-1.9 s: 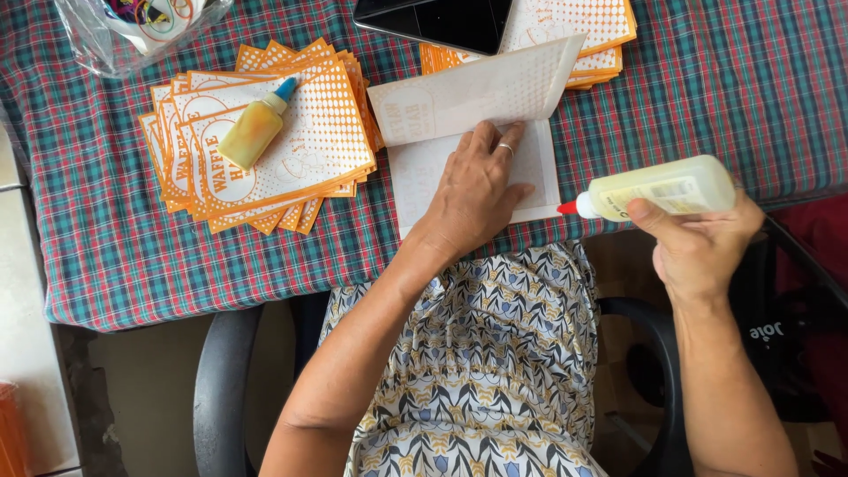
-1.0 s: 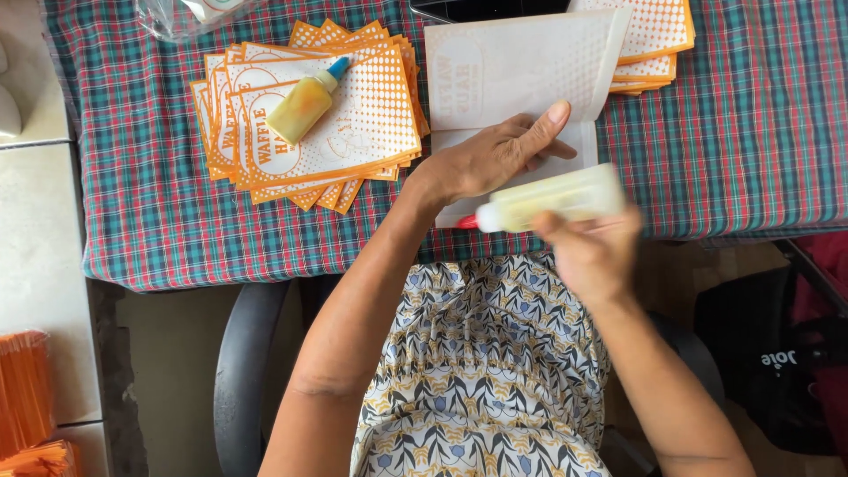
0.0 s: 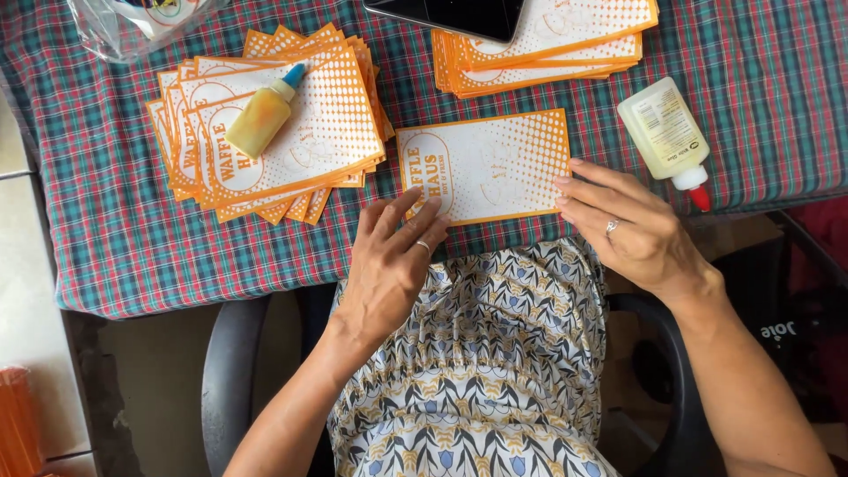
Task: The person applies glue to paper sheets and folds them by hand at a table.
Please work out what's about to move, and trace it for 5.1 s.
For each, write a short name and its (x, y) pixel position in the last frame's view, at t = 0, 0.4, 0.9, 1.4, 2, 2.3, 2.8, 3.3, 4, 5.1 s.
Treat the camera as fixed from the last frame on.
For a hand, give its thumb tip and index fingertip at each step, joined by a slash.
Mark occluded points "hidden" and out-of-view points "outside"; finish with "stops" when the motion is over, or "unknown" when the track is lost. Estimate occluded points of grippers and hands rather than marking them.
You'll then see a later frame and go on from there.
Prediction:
small yellow glue bottle with blue tip: (262, 117) (262, 117) (262, 117) (262, 117) (262, 107) (150, 94) (258, 101) stops
orange and white printed paper wrapper: (484, 167) (485, 166) (491, 167) (486, 169) (486, 201) (348, 81) (289, 118) stops
orange and white printed paper wrapper: (563, 21) (563, 21) (563, 21) (563, 21) (563, 21) (563, 21) outside (525, 102) (513, 163) (522, 141)
left hand: (434, 233)/(445, 218) (428, 227)/(444, 215) (515, 195)/(483, 160) (516, 226)/(412, 130) (296, 133)/(226, 85) (164, 115)/(82, 85) (286, 120)/(210, 68) (384, 114)/(371, 74) (494, 172)/(493, 160) (482, 171)/(489, 168)
right hand: (562, 212)/(559, 200) (563, 208)/(558, 200) (575, 210)/(547, 122) (566, 213)/(550, 119) (569, 208)/(532, 183) (436, 121)/(383, 88) (520, 80)/outside (541, 160)/(515, 150) (629, 179)/(608, 170) (541, 223)/(524, 200)

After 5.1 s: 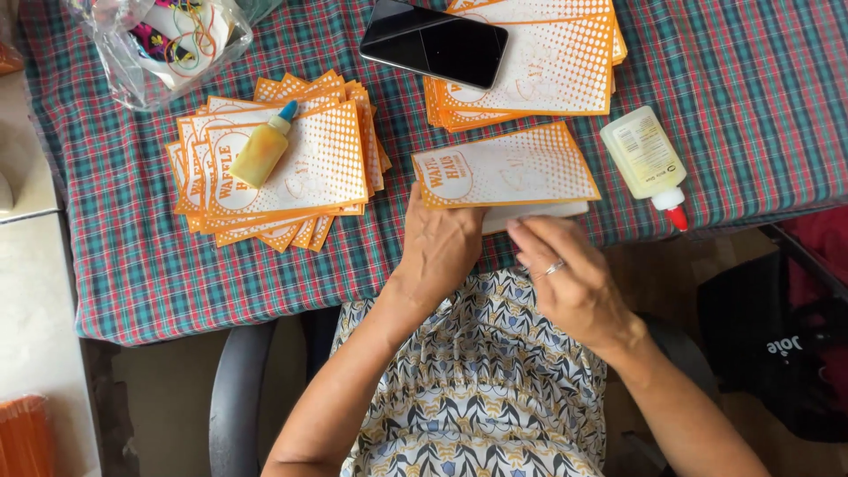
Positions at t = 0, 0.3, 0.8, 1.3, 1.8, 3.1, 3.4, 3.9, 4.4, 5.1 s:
left hand: (470, 202)/(477, 198) (461, 206)/(486, 192) (464, 229)/(472, 197) (464, 251)/(476, 195) (464, 241)/(477, 193) (468, 266)/(470, 199) (467, 265)/(494, 212) (470, 264)/(497, 239) (473, 257)/(497, 227) (473, 255)/(492, 243)
right hand: (526, 249)/(509, 228) (499, 265)/(485, 241) (481, 276)/(467, 250) (483, 272)/(469, 250) (482, 271)/(462, 249) (526, 260)/(492, 239) (515, 268)/(504, 237) (554, 255)/(560, 214) (504, 298)/(488, 245) (525, 284)/(527, 231)

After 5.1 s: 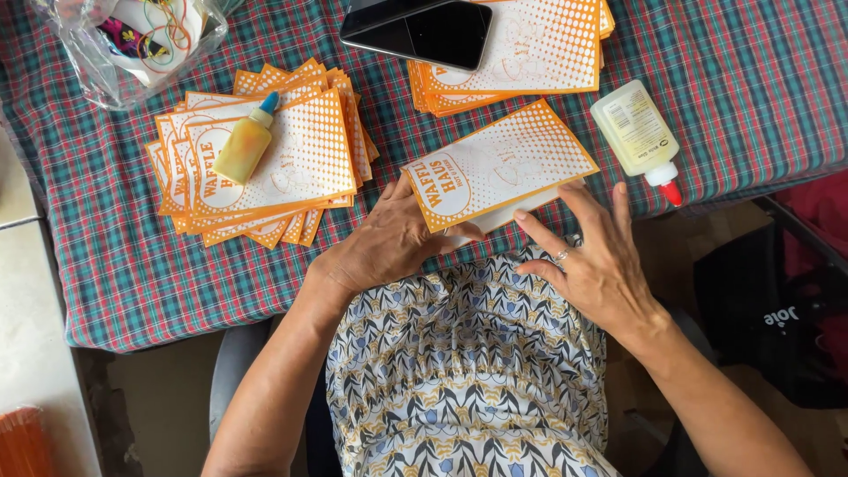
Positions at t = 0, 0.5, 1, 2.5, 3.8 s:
large glue bottle with red tip: (635, 131) (635, 131) (635, 131) (740, 122) (690, 157)
orange and white printed paper wrapper: (500, 167) (501, 164) (494, 166) (476, 142) (474, 138)
left hand: (463, 242)/(481, 229) (461, 240)/(481, 231) (452, 226)/(474, 193) (534, 183)/(510, 122) (542, 194)/(509, 116)
right hand: (518, 269)/(516, 215) (563, 231)/(586, 185) (473, 278)/(469, 234) (729, 133)/(793, 103) (727, 193)/(733, 174)

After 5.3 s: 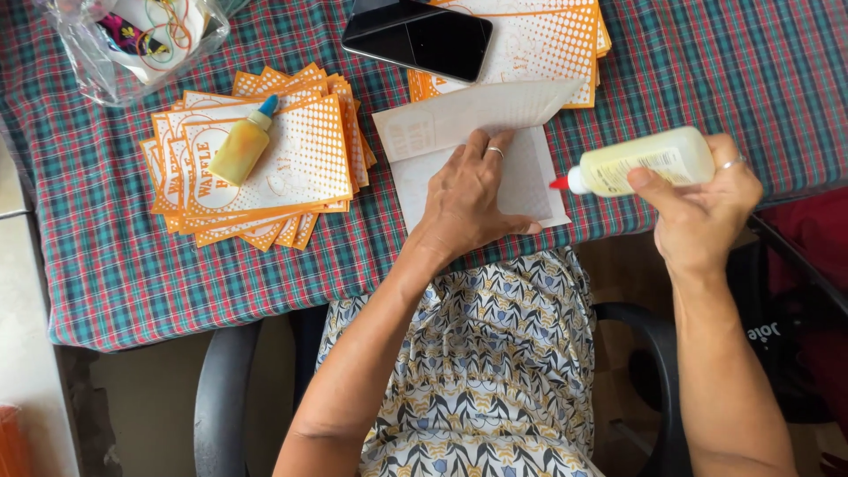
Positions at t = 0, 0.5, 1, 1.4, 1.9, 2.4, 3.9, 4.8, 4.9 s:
large glue bottle with red tip: (639, 164) (664, 195) (567, 213) (493, 225) (654, 148) stops
small yellow glue bottle with blue tip: (244, 146) (244, 146) (244, 146) (244, 146) (244, 146) (244, 146) (244, 146) (245, 134) (229, 132)
orange and white printed paper wrapper: (470, 148) (473, 150) (466, 144) (466, 145) (480, 186) (473, 186) (476, 183) (464, 216) (461, 146)
left hand: (537, 233)/(509, 132) (532, 216)/(504, 135) (502, 173)/(512, 149) (494, 154)/(511, 161) (514, 315)/(514, 324) (420, 249)/(436, 233) (437, 199)/(440, 153) (260, 163)/(202, 116) (225, 146)/(172, 108)
right hand: (630, 166)/(671, 162) (662, 200)/(707, 192) (560, 220)/(595, 206) (495, 230)/(516, 203) (655, 128)/(684, 95) (550, 221)/(546, 214) (553, 220)/(533, 132) (530, 219)/(485, 197) (501, 165)/(468, 134)

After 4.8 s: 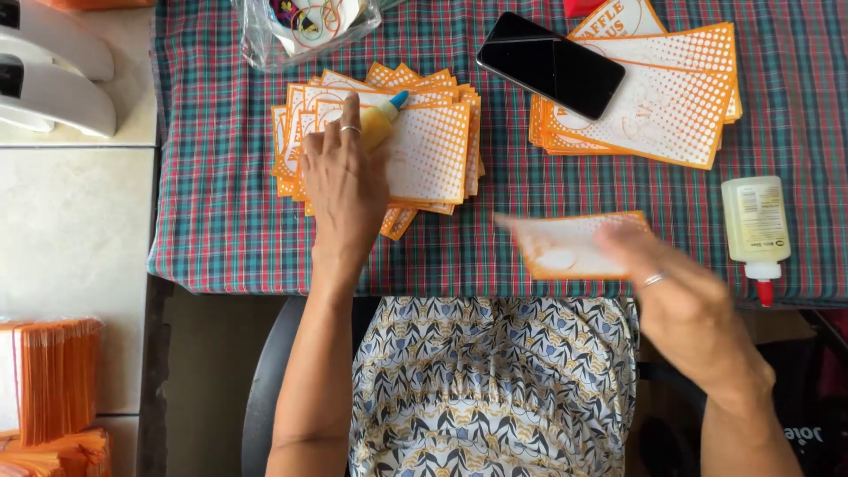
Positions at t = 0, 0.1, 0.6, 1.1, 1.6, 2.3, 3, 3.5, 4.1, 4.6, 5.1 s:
orange and white printed paper wrapper: (576, 245) (603, 179) (404, 143) stops
orange and white printed paper wrapper: (641, 113) (641, 113) (641, 113) (633, 183) (606, 236) (619, 241) (610, 236) (615, 229) stops
left hand: (380, 153)/(348, 100) (358, 130)/(326, 87) (363, 142)/(334, 92) (500, 168)/(508, 134) (575, 258)/(567, 245) (585, 236)/(582, 223) (670, 313)/(663, 301) (559, 244)/(564, 251) (554, 252)/(555, 244) (575, 272)/(562, 251) (576, 276)/(561, 247)
right hand: (642, 263)/(609, 232) (639, 206)/(623, 171) (505, 145)/(494, 102) (661, 257)/(621, 221) (703, 288)/(660, 249) (742, 288)/(709, 258) (713, 254)/(686, 199) (592, 302)/(575, 283) (563, 304)/(543, 278) stops

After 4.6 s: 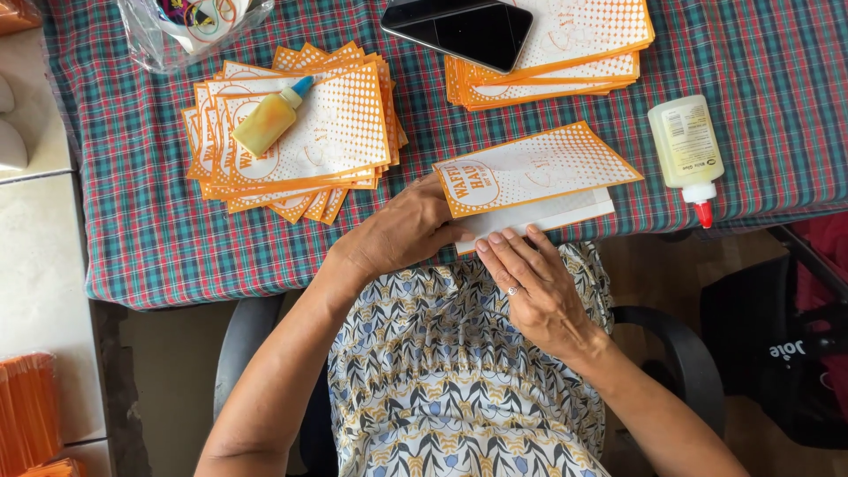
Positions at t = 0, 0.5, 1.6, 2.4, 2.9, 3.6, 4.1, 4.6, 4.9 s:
large glue bottle with red tip: (686, 146) (686, 146) (686, 146) (686, 146) (686, 146) (686, 146) (812, 132) (703, 140) (668, 136)
orange and white printed paper wrapper: (533, 180) (534, 179) (536, 179) (534, 182) (535, 188) (529, 143) (511, 167) (509, 142) (508, 148)
left hand: (496, 236)/(485, 217) (499, 240)/(485, 214) (492, 257)/(492, 211) (488, 254)/(503, 232) (486, 243)/(504, 222) (520, 209)/(560, 159) (549, 207)/(532, 181) (555, 197)/(555, 129) (560, 209)/(554, 133)
right hand: (507, 269)/(475, 249) (505, 267)/(474, 247) (545, 263)/(514, 239) (607, 248)/(592, 225) (538, 266)/(498, 246) (576, 253)/(547, 239) (742, 166)/(809, 132) (666, 153)/(710, 140) (634, 146)/(694, 101)

